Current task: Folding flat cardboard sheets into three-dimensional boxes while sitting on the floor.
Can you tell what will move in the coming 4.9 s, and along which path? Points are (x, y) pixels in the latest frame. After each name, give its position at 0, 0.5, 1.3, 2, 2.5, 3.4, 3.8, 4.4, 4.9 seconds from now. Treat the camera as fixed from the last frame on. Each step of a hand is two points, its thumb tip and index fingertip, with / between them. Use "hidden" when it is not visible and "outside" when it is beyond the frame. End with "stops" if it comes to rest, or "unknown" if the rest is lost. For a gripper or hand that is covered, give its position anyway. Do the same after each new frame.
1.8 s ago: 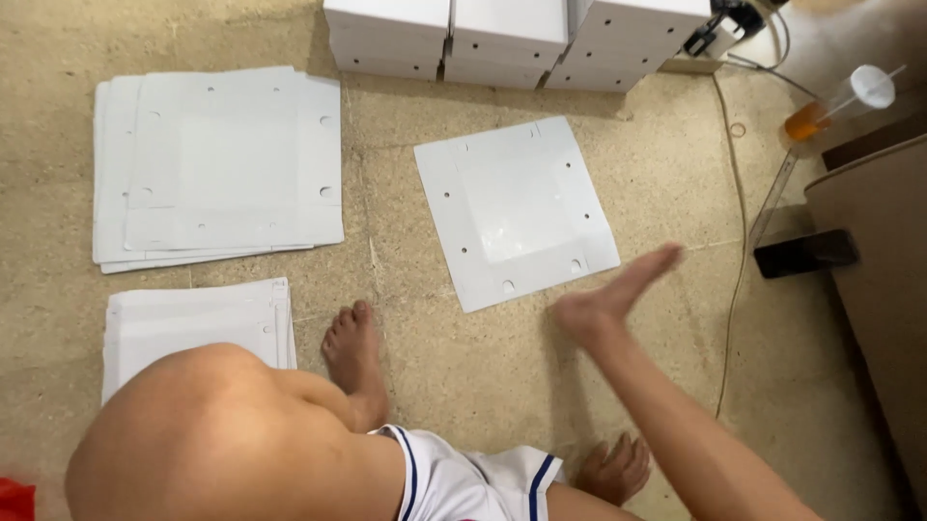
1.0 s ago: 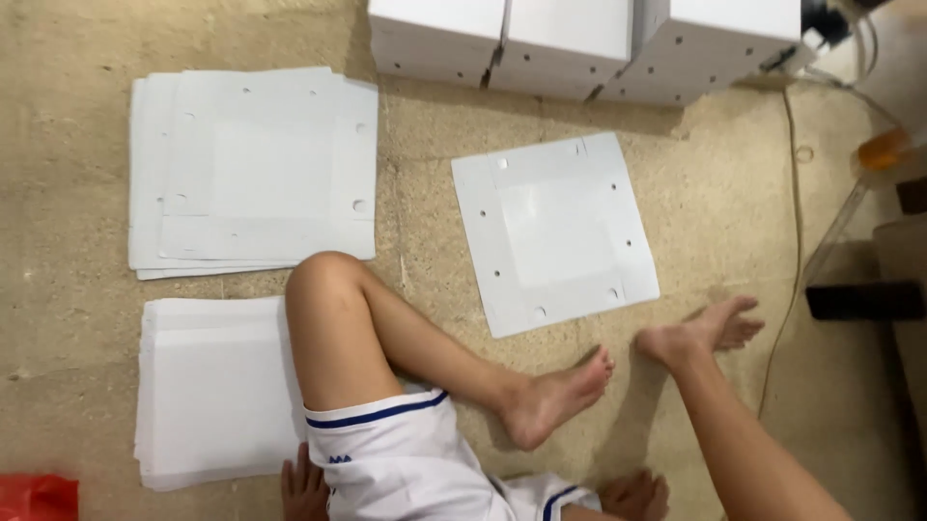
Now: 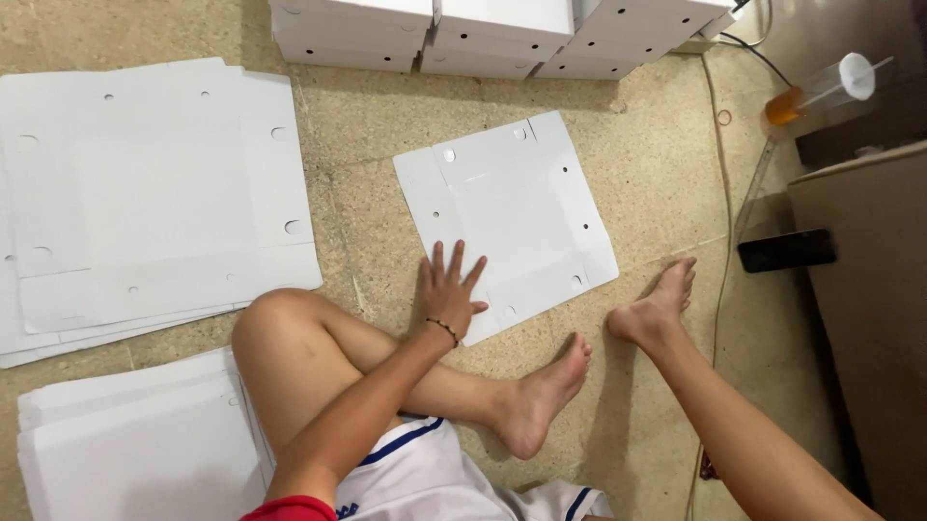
white die-cut cardboard sheet: (508, 221) (434, 205) (428, 199) (435, 199) (432, 199) (438, 207) stops
left hand: (486, 298)/(486, 252) (440, 244)/(416, 201) (439, 251)/(409, 205) (439, 247)/(411, 210) (440, 254)/(409, 211) (444, 254)/(421, 215) stops
right hand: (619, 292)/(687, 275) (503, 309)/(522, 271) (476, 156)/(506, 131) (473, 262)/(501, 236) (475, 154)/(504, 130) (486, 168)/(515, 153) (478, 240)/(506, 219) (485, 177)/(515, 159) (471, 271)/(499, 249)

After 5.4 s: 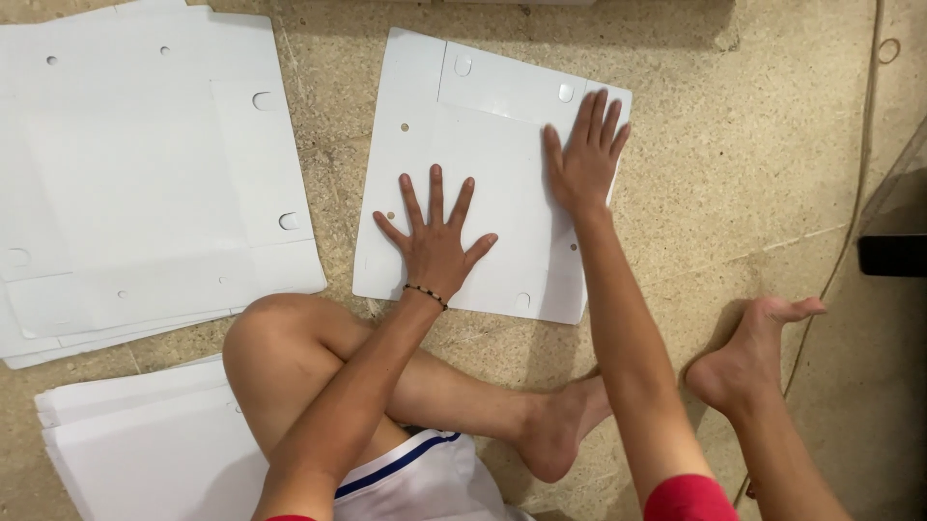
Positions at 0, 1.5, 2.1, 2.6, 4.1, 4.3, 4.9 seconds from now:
white die-cut cardboard sheet: (488, 175) (492, 175) (492, 168) (493, 173) (492, 171) (505, 175) (509, 166)
left hand: (492, 234)/(470, 183) (496, 233)/(464, 177) (496, 231)/(465, 175) (492, 230)/(468, 178) (495, 222)/(469, 170) (492, 201)/(462, 148) (474, 177)/(454, 119)
right hand: (547, 129)/(590, 99) (541, 201)/(586, 168) (553, 123)/(601, 90) (525, 259)/(563, 226) (538, 185)/(578, 156) (538, 205)/(580, 175) (537, 202)/(583, 175)

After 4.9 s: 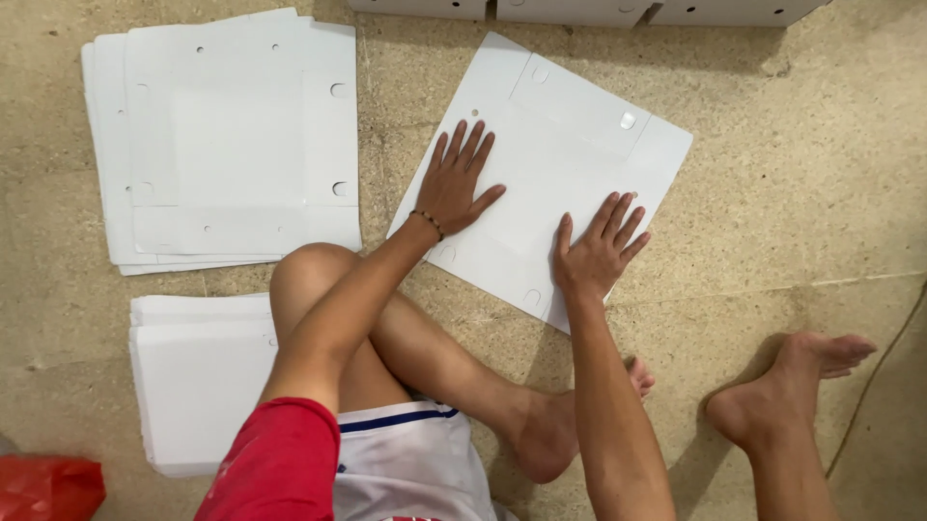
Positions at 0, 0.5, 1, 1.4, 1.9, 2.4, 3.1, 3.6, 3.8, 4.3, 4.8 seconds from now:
white die-cut cardboard sheet: (540, 179) (542, 185) (532, 184) (541, 178) (525, 186) (530, 181) (523, 183) (518, 183) (518, 180) (517, 177) (523, 174)
left hand: (505, 186)/(493, 135) (518, 132)/(507, 86) (498, 211)/(487, 162) (521, 111)/(509, 67) (511, 225)/(492, 181) (514, 101)/(492, 60) (500, 102)/(477, 64) (495, 209)/(470, 166) (492, 158)/(466, 117) (503, 192)/(476, 149) (487, 134)/(472, 90)
right hand: (566, 215)/(615, 194) (563, 218)/(609, 194) (560, 215)/(606, 191) (561, 207)/(608, 183) (557, 212)/(602, 184) stops

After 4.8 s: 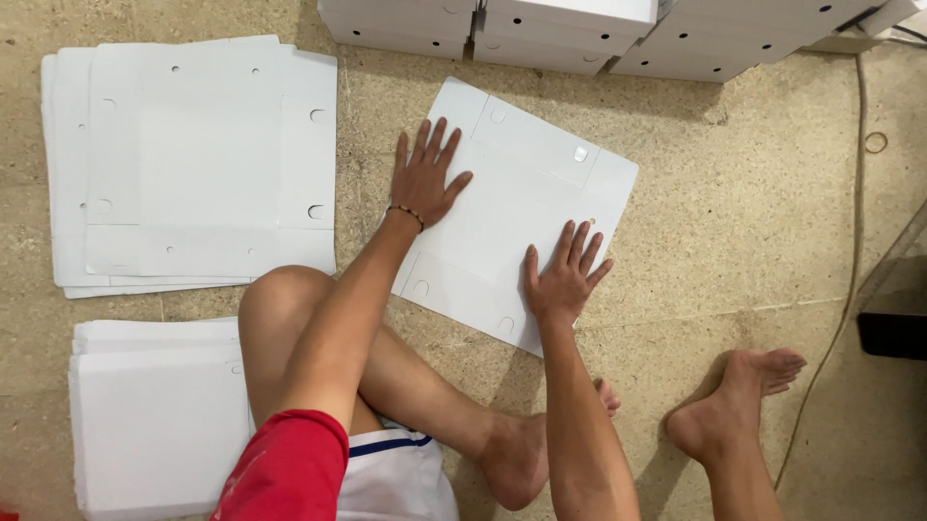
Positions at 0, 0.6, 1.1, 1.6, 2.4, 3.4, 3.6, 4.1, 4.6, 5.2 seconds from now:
white die-cut cardboard sheet: (504, 214) (495, 219) (493, 222) (499, 220) (503, 221) (498, 223) (513, 228) (495, 231) stops
left hand: (474, 176)/(459, 136) (460, 235)/(455, 197) (457, 240)/(453, 205) (460, 242)/(455, 208) (464, 244)/(457, 209) (463, 246)/(458, 208) (499, 289)/(510, 248) (438, 170)/(423, 132) (461, 210)/(450, 171) (437, 270)/(401, 218)
right hand: (532, 246)/(570, 222) (519, 261)/(551, 239) (543, 275)/(580, 254) (526, 253)/(554, 223) (568, 211)/(606, 194) (493, 291)/(513, 259) (528, 288)/(550, 258) (518, 291)/(541, 259) (520, 291)/(544, 262) (563, 277)/(606, 287)

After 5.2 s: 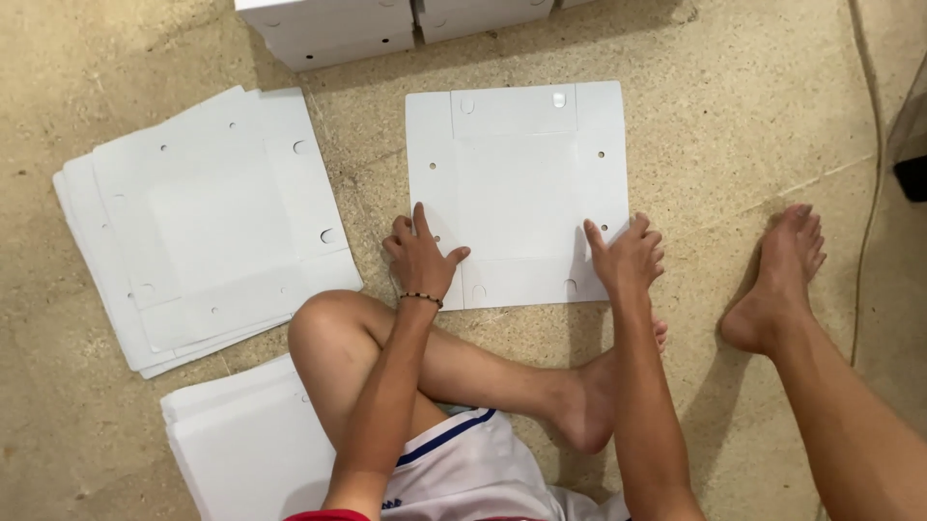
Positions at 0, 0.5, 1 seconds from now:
left hand: (466, 250)/(419, 210) (470, 228)/(433, 190) (466, 227)/(444, 195)

